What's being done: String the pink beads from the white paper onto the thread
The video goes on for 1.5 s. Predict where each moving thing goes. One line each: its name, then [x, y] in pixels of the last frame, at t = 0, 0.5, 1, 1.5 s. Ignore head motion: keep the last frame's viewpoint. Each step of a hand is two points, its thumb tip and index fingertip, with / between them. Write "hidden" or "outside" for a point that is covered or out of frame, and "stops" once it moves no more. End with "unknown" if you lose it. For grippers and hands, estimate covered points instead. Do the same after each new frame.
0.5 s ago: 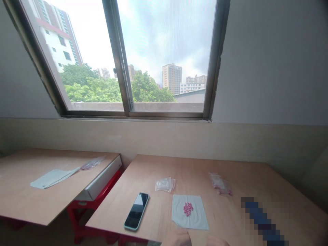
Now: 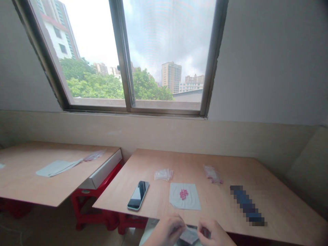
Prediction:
small clear plastic zip bag: [190, 235] [187, 235] [185, 216] [188, 211]
left hand: [186, 229]/[187, 235] [188, 228]/[184, 232] [177, 203]/[176, 208] [182, 205]/[180, 205]

